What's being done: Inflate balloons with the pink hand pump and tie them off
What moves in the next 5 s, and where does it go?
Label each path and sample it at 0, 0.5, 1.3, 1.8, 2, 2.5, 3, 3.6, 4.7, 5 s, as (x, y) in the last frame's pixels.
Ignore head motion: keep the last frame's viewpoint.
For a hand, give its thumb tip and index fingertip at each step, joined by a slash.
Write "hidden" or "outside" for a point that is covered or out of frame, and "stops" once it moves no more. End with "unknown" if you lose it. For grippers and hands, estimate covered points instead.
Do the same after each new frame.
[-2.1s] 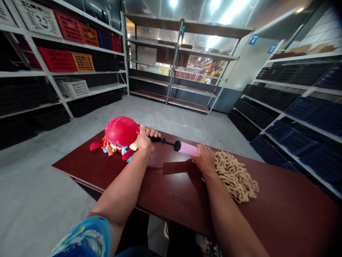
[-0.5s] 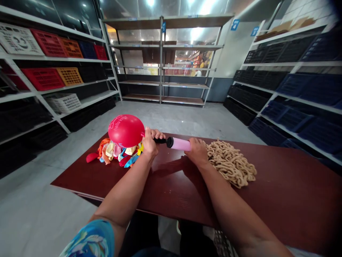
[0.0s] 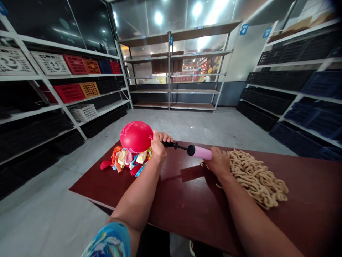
pink hand pump: (197, 151) (187, 151) (187, 151) (197, 151) (190, 152) (194, 151) (188, 152) (196, 151) (195, 152) (186, 153)
red Hello Kitty balloon: (137, 136) (134, 135) (137, 137) (129, 139) (133, 139) (124, 137) (132, 138) (120, 141) (126, 138) (133, 137)
left hand: (155, 129)/(160, 141) (156, 131)/(162, 143) (157, 132)/(163, 145) (148, 132)/(156, 143) (155, 132)/(161, 145) (148, 130)/(154, 142) (155, 132)/(160, 144) (145, 129)/(151, 141) (151, 131)/(156, 143) (157, 133)/(163, 146)
right hand: (207, 156)/(209, 151) (200, 157)/(201, 151) (200, 157)/(200, 151) (208, 155)/(210, 151) (204, 157)/(204, 152) (206, 157)/(207, 150) (203, 158)/(203, 152) (207, 155)/(210, 150) (207, 157)/(208, 152) (200, 159)/(200, 153)

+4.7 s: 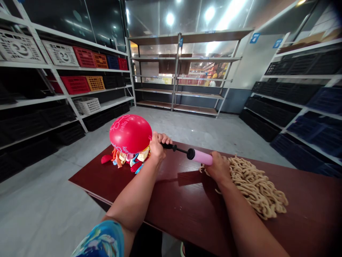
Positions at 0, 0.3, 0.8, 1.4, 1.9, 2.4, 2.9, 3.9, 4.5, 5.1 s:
pink hand pump: (197, 156) (188, 155) (199, 155) (188, 155) (193, 156) (193, 155) (190, 156) (189, 157) (195, 161) (191, 166)
red Hello Kitty balloon: (131, 134) (138, 134) (126, 138) (135, 132) (130, 133) (123, 125) (136, 128) (141, 131) (143, 134) (157, 118)
left hand: (156, 130)/(159, 143) (161, 132)/(166, 146) (153, 129)/(156, 141) (159, 131)/(163, 144) (155, 130)/(160, 143) (153, 128)/(159, 142) (162, 131)/(166, 145) (165, 133)/(168, 147) (172, 137)/(173, 150) (181, 142)/(177, 152)
right hand: (208, 162)/(210, 157) (201, 163)/(202, 157) (208, 161)/(211, 157) (202, 162)/(202, 156) (206, 163)/(207, 158) (204, 162)/(206, 156) (201, 163)/(202, 157) (195, 166)/(199, 158) (188, 164)/(186, 152) (184, 166)/(185, 154)

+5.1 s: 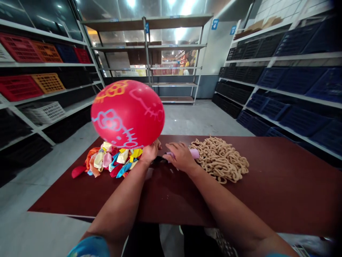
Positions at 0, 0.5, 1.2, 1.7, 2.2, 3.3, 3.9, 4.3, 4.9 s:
red Hello Kitty balloon: (128, 114) (176, 127) (200, 121) (173, 116) (158, 123) (156, 125) (176, 124) (170, 126) (167, 127)
short beige rope piece: hidden hidden hidden hidden hidden (200, 145) (170, 141) (167, 140) (154, 138)
right hand: (164, 157)/(164, 145) (170, 152)/(168, 143) (180, 147)/(177, 147) (175, 149)/(174, 146) (218, 164)/(218, 163) (199, 141)/(201, 141) (172, 133)/(173, 134) (164, 124)/(165, 124) (166, 135)/(167, 145)

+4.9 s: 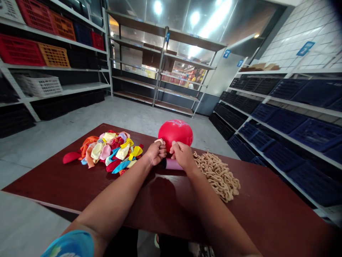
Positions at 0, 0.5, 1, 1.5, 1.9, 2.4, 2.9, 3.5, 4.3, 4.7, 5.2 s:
red Hello Kitty balloon: (176, 133) (177, 123) (204, 138) (190, 131) (181, 131) (175, 133) (174, 132) (174, 132) (169, 134) (165, 137) (168, 137)
short beige rope piece: (160, 141) (167, 142) (169, 146) (166, 146) (166, 146) (170, 148) (172, 147) (171, 147) (175, 150) (180, 151) (180, 154)
left hand: (166, 143)/(163, 144) (172, 141)/(172, 145) (174, 146)/(168, 149) unknown
right hand: (174, 142)/(172, 151) (168, 149)/(164, 145) unknown

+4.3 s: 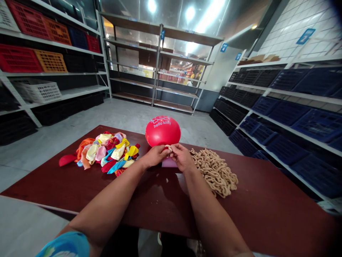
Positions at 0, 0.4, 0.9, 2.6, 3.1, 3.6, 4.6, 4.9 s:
pink hand pump: (169, 163) (169, 163) (169, 163) (169, 163) (169, 163) (169, 163) (168, 152) (168, 152)
yellow balloon: (133, 151) (133, 151) (133, 151) (123, 154) (155, 135) (148, 140) (128, 136) (129, 136)
left hand: (171, 151)/(170, 155) (174, 156)/(169, 160) (175, 158)/(166, 160) unknown
right hand: (172, 145)/(172, 148) (176, 143)/(176, 146) (178, 142)/(178, 146) (129, 150)/(125, 153) (158, 134)/(159, 133) (162, 150)/(158, 147) (174, 159)/(175, 148) (174, 159)/(175, 149)

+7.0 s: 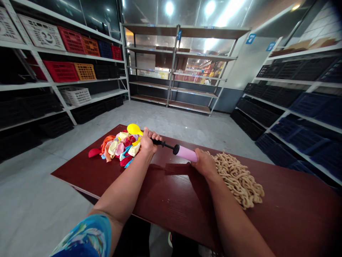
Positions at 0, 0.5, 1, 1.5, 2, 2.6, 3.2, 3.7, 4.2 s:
yellow balloon: (134, 129) (143, 133) (131, 129) (137, 130) (131, 131) (131, 131) (138, 132) (128, 131) (129, 127)
left hand: (144, 126)/(149, 138) (153, 130)/(158, 142) (143, 126)/(147, 138) (152, 128)/(155, 140) (147, 127)/(150, 139) (146, 127)/(151, 138) (157, 130)/(160, 142) (146, 126)/(151, 138) (149, 126)/(153, 138)
right hand: (193, 161)/(195, 155) (190, 161)/(191, 156) (196, 161)/(197, 155) (189, 160)/(190, 155) (197, 156)/(198, 152) (198, 156)/(198, 151) (192, 156)/(193, 151) (198, 155)/(198, 150) (193, 155)/(194, 151)

